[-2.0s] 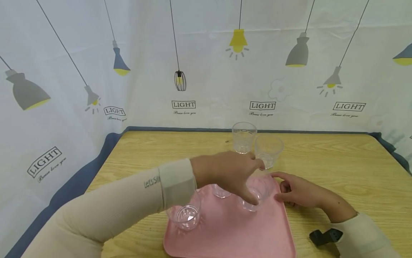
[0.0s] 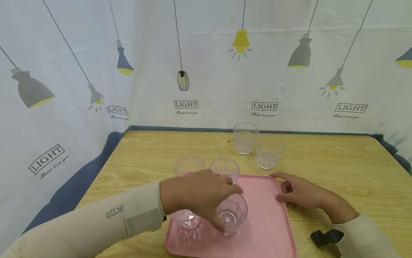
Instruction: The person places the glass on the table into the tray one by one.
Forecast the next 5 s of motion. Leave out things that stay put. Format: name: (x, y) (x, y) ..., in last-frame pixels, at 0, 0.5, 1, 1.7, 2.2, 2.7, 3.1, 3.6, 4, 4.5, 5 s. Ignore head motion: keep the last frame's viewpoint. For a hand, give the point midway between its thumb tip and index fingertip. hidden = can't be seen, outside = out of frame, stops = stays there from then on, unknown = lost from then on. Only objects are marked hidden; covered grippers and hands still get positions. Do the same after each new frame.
left hand: (234, 207) (229, 180) (185, 158) (174, 150) (183, 170) (188, 174) stops
right hand: (268, 183) (268, 183) (268, 182) (268, 183) (268, 183) (268, 183) (269, 183) (269, 183) (270, 177) (273, 143) (269, 142)

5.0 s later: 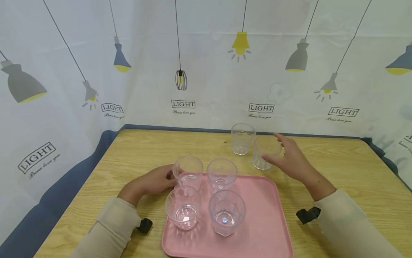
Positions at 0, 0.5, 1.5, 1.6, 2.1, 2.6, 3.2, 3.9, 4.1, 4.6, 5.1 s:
clear faceted glass: (266, 153) (267, 153) (266, 153) (266, 154) (264, 155) (262, 165) (261, 175) (259, 178) stops
right hand: (266, 143) (266, 142) (264, 145) (264, 146) (261, 147) (260, 157) (258, 167) (256, 172) (255, 173) (254, 172) (259, 162)

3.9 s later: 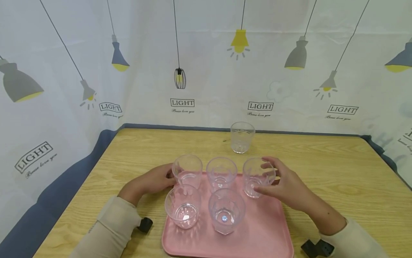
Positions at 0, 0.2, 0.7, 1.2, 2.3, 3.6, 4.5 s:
right hand: (255, 170) (255, 171) (254, 171) (258, 161) (259, 143) (256, 137) (252, 132)

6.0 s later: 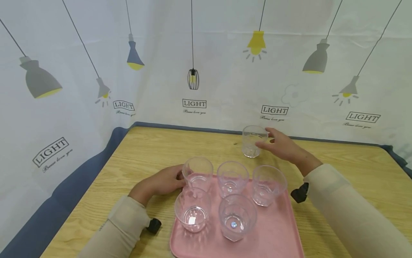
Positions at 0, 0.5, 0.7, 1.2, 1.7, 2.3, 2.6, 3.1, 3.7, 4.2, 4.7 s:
clear faceted glass: (254, 141) (254, 141) (254, 141) (255, 142) (255, 142) (254, 142) (255, 142) (258, 144) (269, 146) (284, 149) (293, 155)
right hand: (257, 134) (256, 135) (256, 135) (255, 135) (256, 136) (255, 135) (255, 136) (257, 138) (268, 138) (284, 142) (293, 148)

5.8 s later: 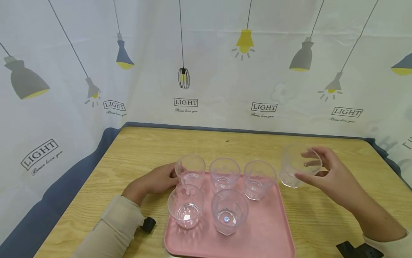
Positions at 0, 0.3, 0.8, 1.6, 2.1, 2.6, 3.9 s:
clear faceted glass: (299, 166) (301, 171) (300, 181) (282, 201) (275, 209) (272, 213) (266, 215)
right hand: (298, 158) (299, 164) (299, 177) (282, 196) (273, 202) (272, 206) (265, 208)

